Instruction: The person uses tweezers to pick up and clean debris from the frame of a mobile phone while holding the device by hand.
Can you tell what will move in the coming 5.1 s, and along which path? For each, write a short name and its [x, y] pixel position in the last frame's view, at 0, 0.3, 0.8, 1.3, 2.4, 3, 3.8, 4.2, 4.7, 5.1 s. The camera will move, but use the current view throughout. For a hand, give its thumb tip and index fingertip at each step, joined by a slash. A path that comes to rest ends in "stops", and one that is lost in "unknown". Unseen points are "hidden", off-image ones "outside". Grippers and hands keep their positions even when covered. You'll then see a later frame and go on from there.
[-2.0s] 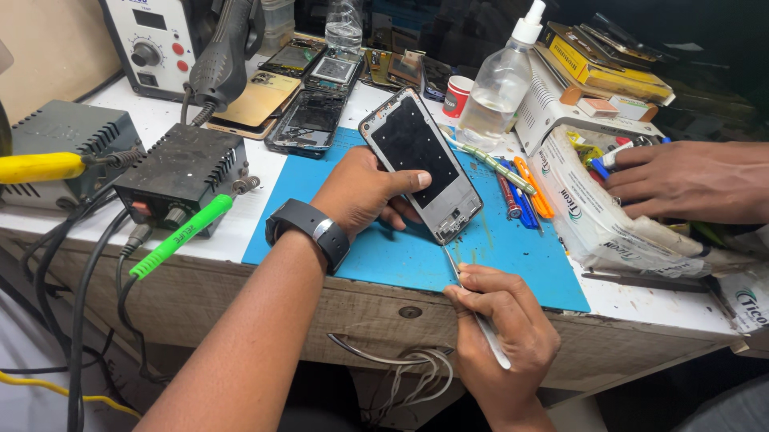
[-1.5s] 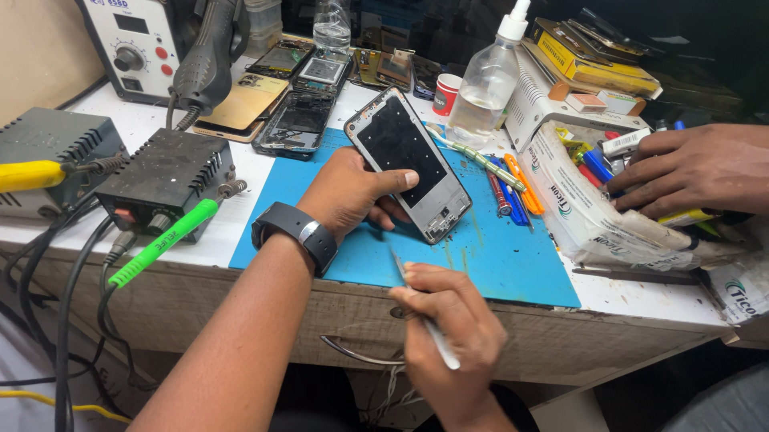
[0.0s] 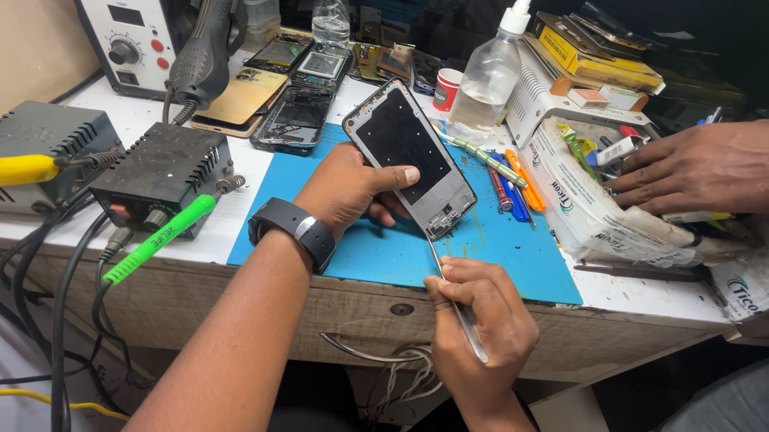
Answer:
metal tweezers: [457, 302] [460, 307] [466, 305] [485, 307] [481, 299] [473, 302] [472, 307] [474, 307] [483, 297] [521, 255]
right hand: [430, 280]/[448, 290] [434, 287]/[442, 294] [441, 288]/[449, 293] [452, 284]/[466, 290] [461, 281]/[465, 285] [449, 286]/[454, 291] [449, 291]/[455, 293] [448, 290]/[456, 293] [455, 283]/[466, 287] [488, 241]/[503, 235]

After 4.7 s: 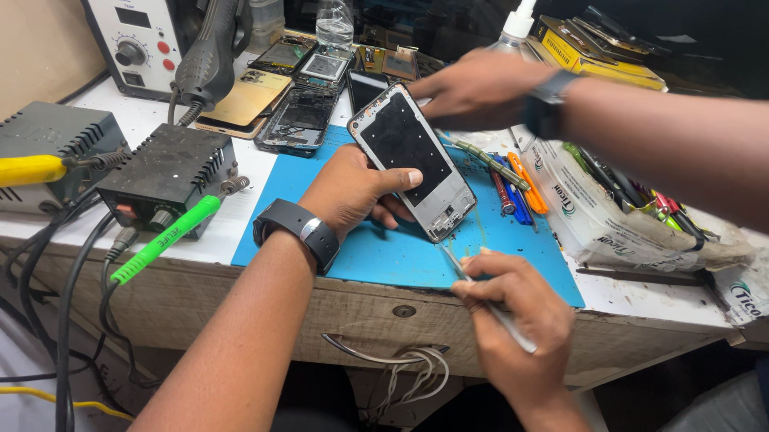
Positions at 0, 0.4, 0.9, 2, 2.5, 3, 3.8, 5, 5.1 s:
silver and black phone frame: [411, 161] [408, 164] [403, 168] [399, 166] stops
metal tweezers: [487, 300] [526, 259] [523, 214] [515, 233] [515, 237] [491, 262] [503, 265] [487, 262] [499, 260]
left hand: [419, 177]/[416, 172] [415, 178]/[417, 172] [420, 187]/[426, 155] [425, 192]/[404, 144] [426, 193]/[403, 141] [424, 190]/[406, 142] [422, 190]/[405, 142] stops
right hand: [458, 286]/[470, 290] [492, 244]/[507, 239] [490, 212]/[495, 201] [480, 236]/[485, 227] [476, 239]/[481, 233] [464, 250]/[469, 248] [470, 251]/[473, 248] [462, 249]/[466, 244] [465, 248]/[471, 243]

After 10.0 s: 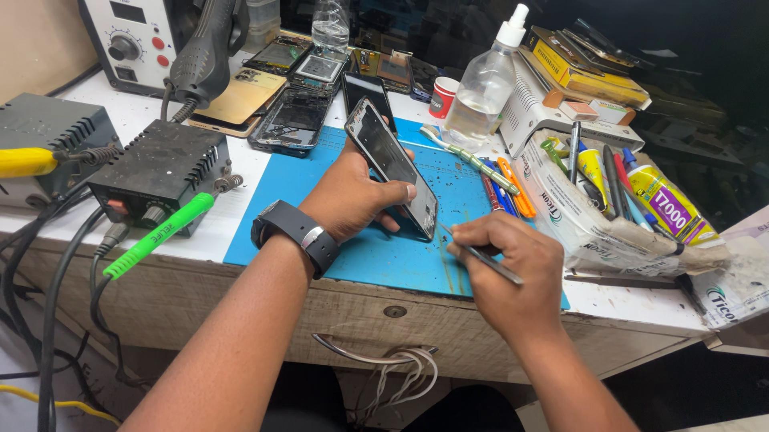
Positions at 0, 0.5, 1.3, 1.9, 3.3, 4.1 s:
metal tweezers: [482, 256] [471, 259] [520, 203] [506, 221] stops
right hand: [456, 244]/[460, 238] [453, 246]/[451, 240] [485, 199]/[488, 196] [467, 221]/[470, 212] [465, 223]/[470, 222] [466, 218]/[469, 219]

